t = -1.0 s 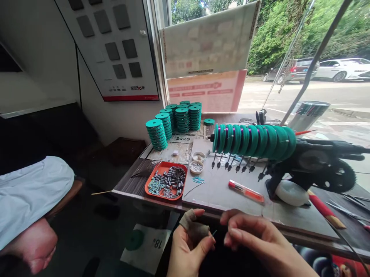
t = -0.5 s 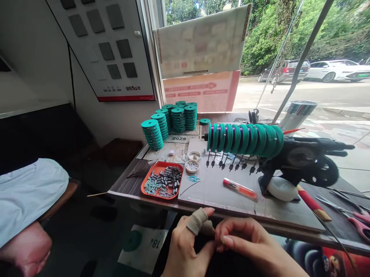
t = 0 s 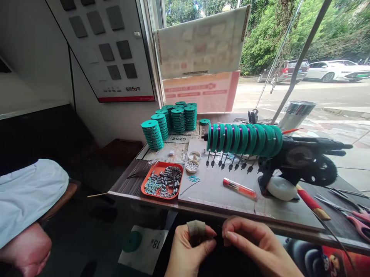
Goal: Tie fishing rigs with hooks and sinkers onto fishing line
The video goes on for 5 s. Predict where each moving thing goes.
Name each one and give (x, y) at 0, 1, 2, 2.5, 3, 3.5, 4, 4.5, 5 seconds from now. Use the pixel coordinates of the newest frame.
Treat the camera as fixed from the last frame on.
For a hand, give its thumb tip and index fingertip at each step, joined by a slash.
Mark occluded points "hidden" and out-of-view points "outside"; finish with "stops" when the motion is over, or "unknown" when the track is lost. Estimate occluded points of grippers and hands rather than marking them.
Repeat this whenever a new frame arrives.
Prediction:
left hand: (218, 241)/(213, 235) (219, 238)/(214, 244) (219, 241)/(214, 247) (210, 230)/(214, 241) (214, 232)/(212, 237) (216, 236)/(213, 240) (214, 236)/(211, 240) (213, 238)/(212, 241) (206, 232)/(206, 237)
right hand: (226, 233)/(225, 239) (217, 234)/(216, 243) (215, 238)/(215, 247) unknown

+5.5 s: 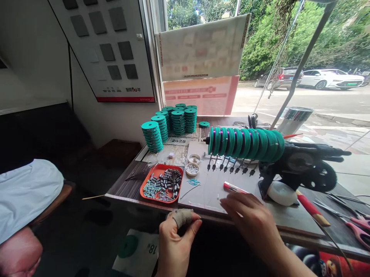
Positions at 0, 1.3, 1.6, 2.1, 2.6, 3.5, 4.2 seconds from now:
left hand: (199, 218)/(198, 218) (213, 244)/(210, 247) (214, 245)/(211, 247) (212, 243)/(211, 246) (209, 243)/(211, 248) (208, 242)/(211, 251) (206, 242)/(210, 249)
right hand: (225, 201)/(220, 206) (216, 243)/(214, 252) (216, 244)/(215, 255) (216, 244)/(215, 255) (217, 246)/(216, 254) (215, 245)/(214, 255) (220, 243)/(216, 248)

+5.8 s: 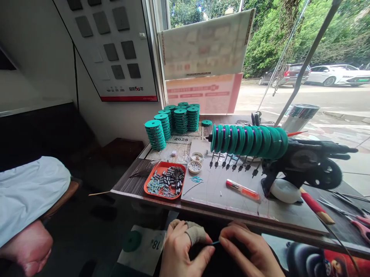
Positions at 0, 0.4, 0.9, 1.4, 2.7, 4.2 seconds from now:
thin light-blue rig sleeve on fishing line: (216, 243) (215, 242) (209, 243) (208, 236) (212, 229) hidden
left hand: (207, 245)/(208, 244) (207, 241)/(209, 247) (201, 239)/(200, 247) (170, 188)/(171, 191) (200, 224)/(196, 219) (193, 226)/(197, 199)
right hand: (222, 238)/(221, 246) (219, 238)/(219, 245) (212, 239)/(215, 250) (211, 234)/(212, 243) (218, 230)/(215, 234) (201, 197)/(205, 208)

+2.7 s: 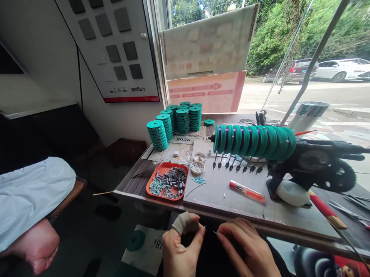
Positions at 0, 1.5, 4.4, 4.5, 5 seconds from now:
thin light-blue rig sleeve on fishing line: (215, 232) hidden (237, 204) (236, 204) (231, 206)
small metal swivel: (204, 226) hidden (232, 200) (235, 200) (228, 205)
left hand: (203, 227)/(199, 221) (196, 228)/(200, 201) (236, 200)/(230, 198) (237, 200)/(231, 200) (225, 196)/(225, 199)
right hand: (222, 233)/(218, 237) (204, 199)/(208, 210) (244, 199)/(240, 205) (241, 202)/(236, 207) (240, 203)/(232, 203)

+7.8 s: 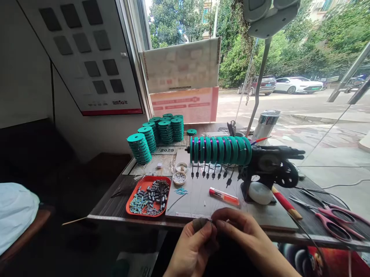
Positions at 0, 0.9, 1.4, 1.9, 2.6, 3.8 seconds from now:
left hand: (212, 224)/(211, 228) (213, 230)/(216, 240) (214, 234)/(221, 236) (211, 234)/(211, 230) (217, 238)/(220, 254) (215, 238)/(217, 250)
right hand: (215, 220)/(211, 221) (212, 223)/(212, 229) (213, 225)/(213, 232) (214, 225)/(212, 229) (211, 231)/(215, 240) (210, 231)/(215, 242)

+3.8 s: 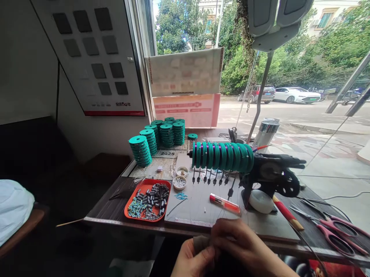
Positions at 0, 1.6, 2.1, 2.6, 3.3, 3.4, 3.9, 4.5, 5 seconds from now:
thin light-blue rig sleeve on fishing line: hidden (210, 246) (248, 262) hidden hidden hidden hidden hidden hidden
left hand: (216, 246)/(218, 260) (211, 252)/(211, 253) (249, 269)/(248, 270) (221, 239)/(220, 245) (229, 243)/(229, 250) (229, 242)/(230, 249) (229, 243)/(229, 248) (238, 250)/(237, 256) (219, 230)/(226, 237)
right hand: (211, 238)/(216, 250) (254, 246)/(249, 245) unknown

